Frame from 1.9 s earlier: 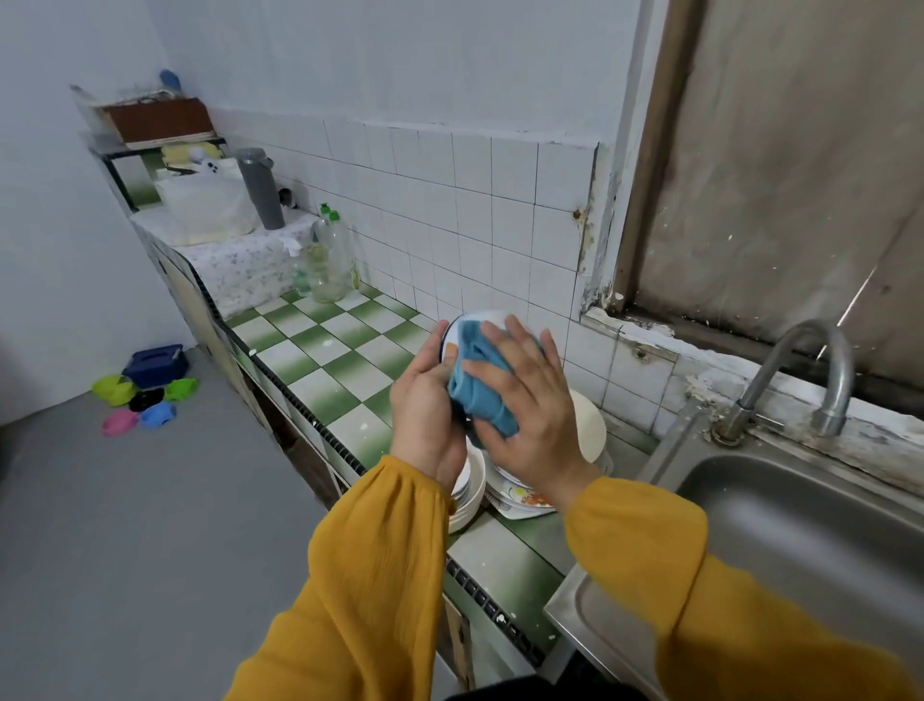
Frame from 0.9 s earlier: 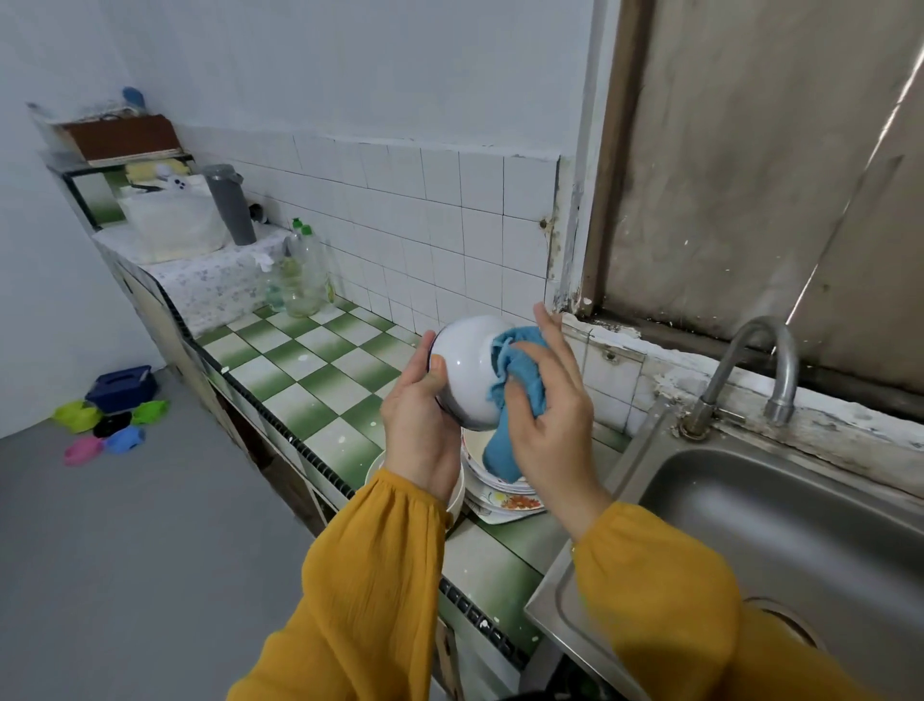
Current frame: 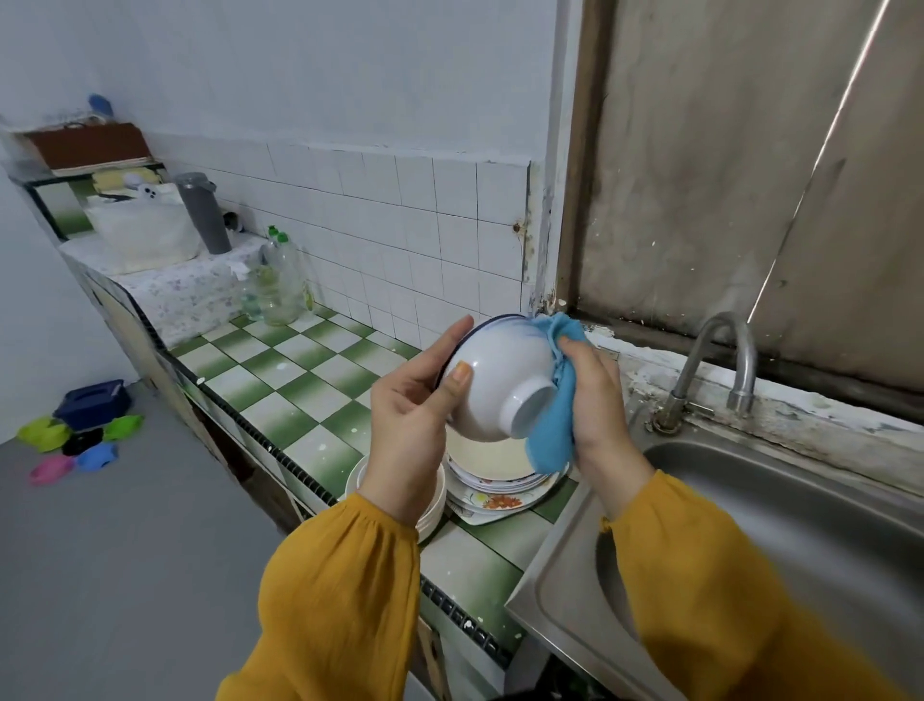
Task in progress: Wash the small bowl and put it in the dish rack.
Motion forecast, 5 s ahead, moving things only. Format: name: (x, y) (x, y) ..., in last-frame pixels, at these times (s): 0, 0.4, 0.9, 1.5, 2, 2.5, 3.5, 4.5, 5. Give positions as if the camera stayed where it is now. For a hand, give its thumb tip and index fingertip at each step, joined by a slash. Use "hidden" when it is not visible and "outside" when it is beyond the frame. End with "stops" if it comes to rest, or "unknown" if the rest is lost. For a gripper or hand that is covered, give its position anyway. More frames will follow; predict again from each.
small white bowl with blue rim: (498, 377) (495, 393) (515, 388) (498, 397) (476, 399) (496, 421) (520, 439) (517, 441) (506, 417)
blue cloth: (556, 393) (535, 390) (582, 403) (582, 355) (481, 373) (498, 383) (514, 386) (516, 403) (510, 396)
left hand: (477, 364)/(463, 318) (496, 379)/(492, 329) (468, 361)/(481, 338) (552, 441)/(460, 345) (542, 443)/(442, 302) (542, 473)/(476, 320) (537, 490)/(522, 357) (564, 501)/(510, 358) (543, 478)/(496, 336)
right hand: (556, 337)/(542, 340) (530, 352)/(516, 326) (577, 351)/(584, 365) (585, 299)/(570, 309) (464, 387)/(465, 350) (501, 397)/(471, 356) (511, 401)/(508, 423) (498, 400)/(509, 371) (513, 406)/(476, 379)

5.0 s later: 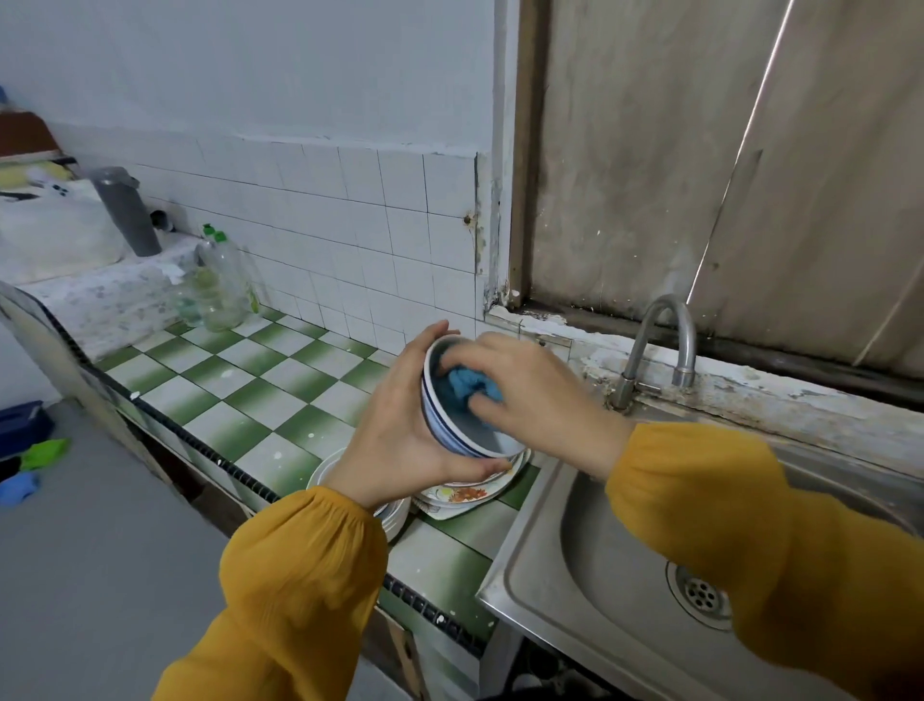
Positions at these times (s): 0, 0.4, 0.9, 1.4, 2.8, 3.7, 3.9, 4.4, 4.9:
small white bowl with blue rim: (468, 405) (468, 396) (483, 414) (485, 417) (461, 420) (469, 435) (463, 436) (479, 438) (469, 414)
blue cloth: (471, 384) (491, 409) (487, 398) (483, 396) (488, 445) (476, 430) (475, 428) (481, 420) (501, 433)
left hand: (507, 463)/(453, 325) (511, 456)/(456, 321) (523, 466)/(470, 334) (528, 468)/(458, 343) (493, 486)/(453, 339) (507, 487)/(428, 340) (508, 485)/(421, 339) (528, 480)/(428, 335) (515, 479)/(441, 319)
right hand: (474, 394)/(435, 369) (504, 409)/(454, 408) (484, 417)/(447, 389) (468, 406)/(461, 370) (502, 437)/(449, 443) (491, 433)/(446, 423) (470, 449)/(437, 423) (462, 428)/(458, 396) (508, 432)/(466, 436)

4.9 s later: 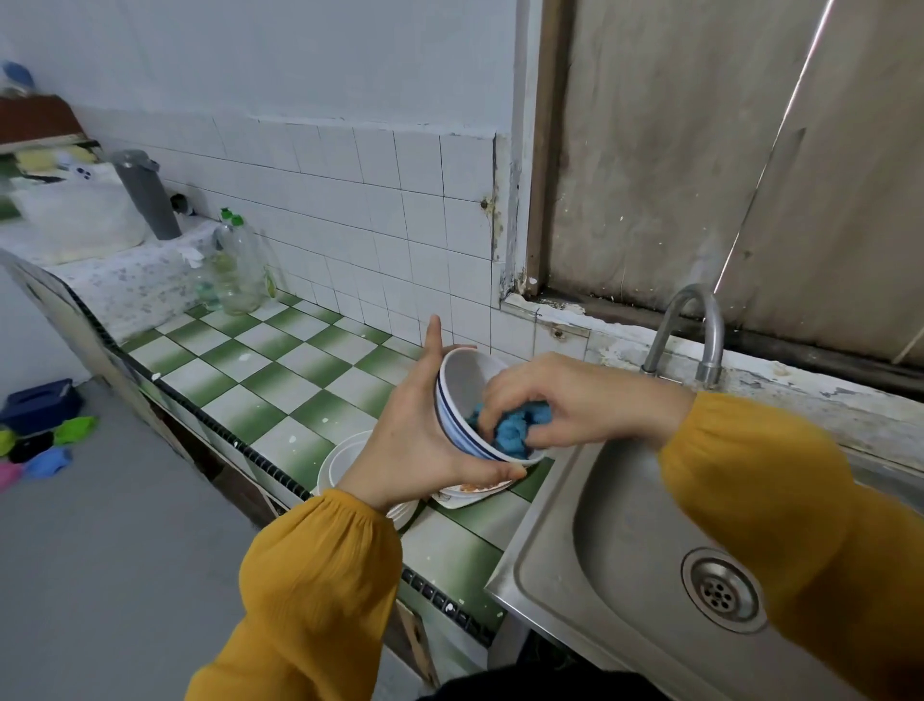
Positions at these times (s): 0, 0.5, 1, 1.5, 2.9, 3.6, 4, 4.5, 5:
small white bowl with blue rim: (479, 408) (488, 427) (505, 456) (456, 428) (482, 406) (448, 401) (437, 400) (466, 384) (473, 379)
blue cloth: (513, 428) (514, 433) (545, 415) (573, 353) (547, 395) (494, 409) (496, 415) (512, 452) (545, 414)
left hand: (526, 477)/(451, 308) (521, 479)/(443, 323) (489, 426)/(490, 400) (436, 368)/(429, 364) (423, 362)/(439, 360) (386, 356)/(403, 357) (371, 345)/(388, 341) (416, 357)/(426, 350) (376, 341)/(406, 340)
right hand: (519, 427)/(476, 429) (512, 445)/(464, 439) (535, 495)/(486, 427) (528, 365)/(563, 307) (551, 356)/(544, 360) (480, 410)/(485, 396) (476, 405)/(475, 401) (484, 457)/(483, 428) (556, 365)/(546, 364)

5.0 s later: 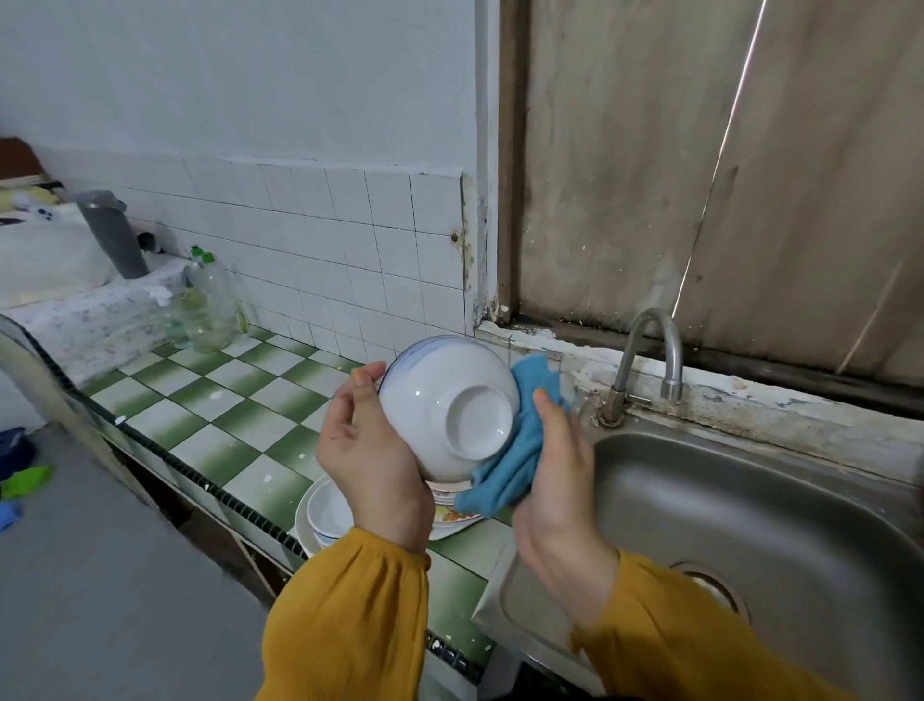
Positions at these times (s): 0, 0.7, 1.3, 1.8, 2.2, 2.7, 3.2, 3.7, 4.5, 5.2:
small white bowl with blue rim: (449, 408) (469, 434) (481, 452) (497, 457) (499, 432) (465, 428) (457, 447) (494, 474) outside outside
blue cloth: (520, 438) (501, 383) (523, 412) (536, 407) (557, 375) (476, 382) (515, 474) (603, 557) outside outside
left hand: (353, 375)/(383, 372) (425, 374)/(442, 376) (489, 406)/(486, 418) (516, 437)/(475, 451) (540, 493)/(486, 406) (528, 483)/(457, 368) (516, 523)/(450, 392) (470, 448)/(493, 448) outside outside
right hand: (527, 390)/(518, 390) (486, 356)/(478, 354) (504, 361)/(504, 363) (524, 369)/(509, 383) (552, 341)/(557, 338) (479, 409)/(462, 340) (538, 471)/(481, 465) (568, 526)/(568, 415) outside outside

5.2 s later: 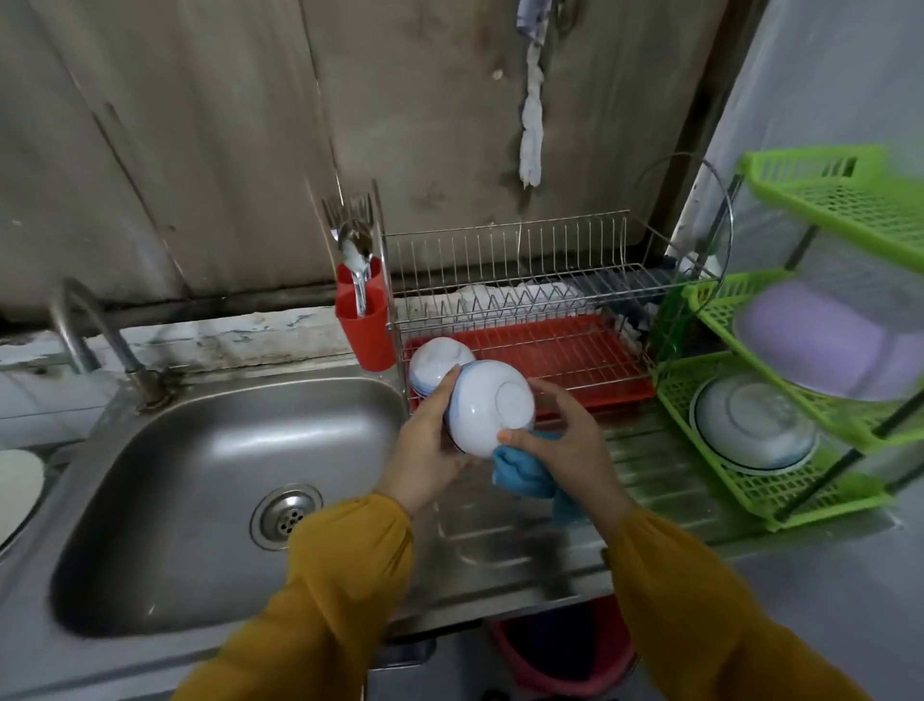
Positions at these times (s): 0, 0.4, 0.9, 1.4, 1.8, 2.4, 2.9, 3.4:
small white bowl with blue rim: (491, 409) (493, 355) (477, 347) (476, 345) (478, 344) (484, 349) stops
blue cloth: (531, 471) (526, 401) (519, 395) (506, 396) (506, 392) (527, 388) (463, 484) (209, 556)
left hand: (490, 458)/(462, 364) (496, 388)/(461, 332) (490, 375)/(472, 355) (478, 367)/(448, 348) (482, 371)/(447, 342) (484, 379)/(454, 329) (385, 488)/(353, 428) (95, 596)/(44, 535)
right hand: (497, 436)/(522, 383) (504, 361)/(508, 332) (492, 354)/(500, 356) (491, 347)/(495, 335) (497, 349)/(495, 341) (527, 357)/(525, 351) (418, 487)/(443, 457) (168, 576)/(178, 545)

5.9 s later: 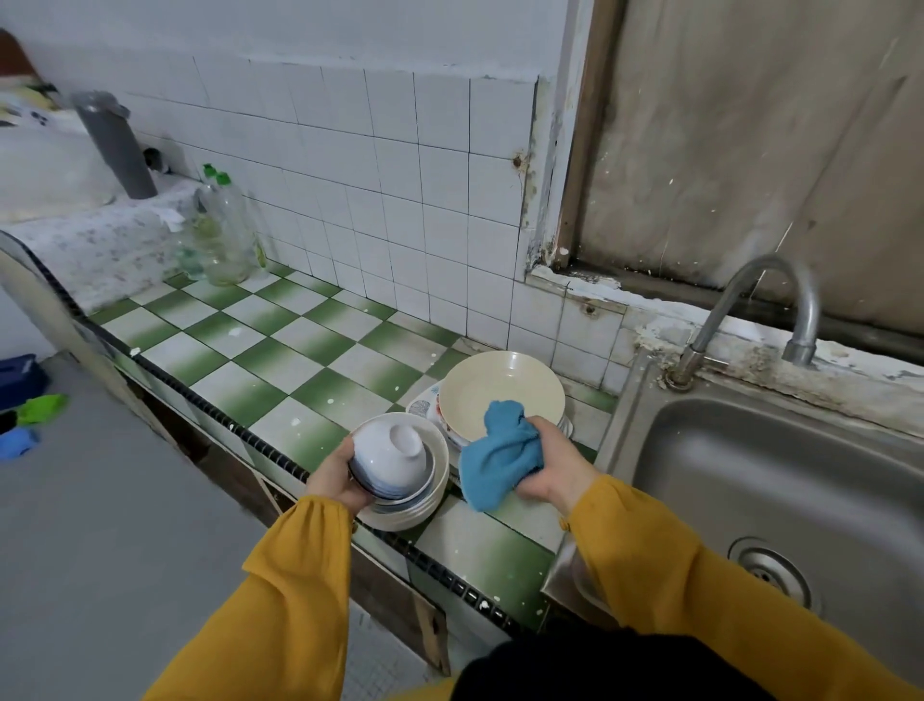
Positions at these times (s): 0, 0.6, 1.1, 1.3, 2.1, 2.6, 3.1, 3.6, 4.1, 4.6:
blue cloth: (500, 455) (449, 404) (521, 393) (487, 401) (599, 372) (520, 380) (549, 400) (537, 433) (529, 411) (522, 422)
small white bowl with blue rim: (390, 457) (435, 411) (487, 378) (504, 352) (524, 381) (494, 344) (488, 356) (480, 355) (493, 384) (506, 379)
left hand: (360, 437)/(368, 437) (416, 400)/(422, 375) (466, 376)/(469, 345) (474, 349)/(486, 326) (486, 355)/(494, 329) (453, 336)/(455, 307) (437, 348)/(444, 324) (422, 345)/(430, 326) (454, 377)/(461, 351) (469, 371)/(486, 348)
right hand: (515, 423)/(500, 432) (426, 385)/(423, 348) (520, 323)/(513, 301) (474, 399)/(472, 352) (591, 319)/(599, 306) (506, 384)/(510, 328) (536, 367)/(541, 361) (522, 404)/(515, 388) (514, 380)/(506, 338) (496, 417)/(492, 384)

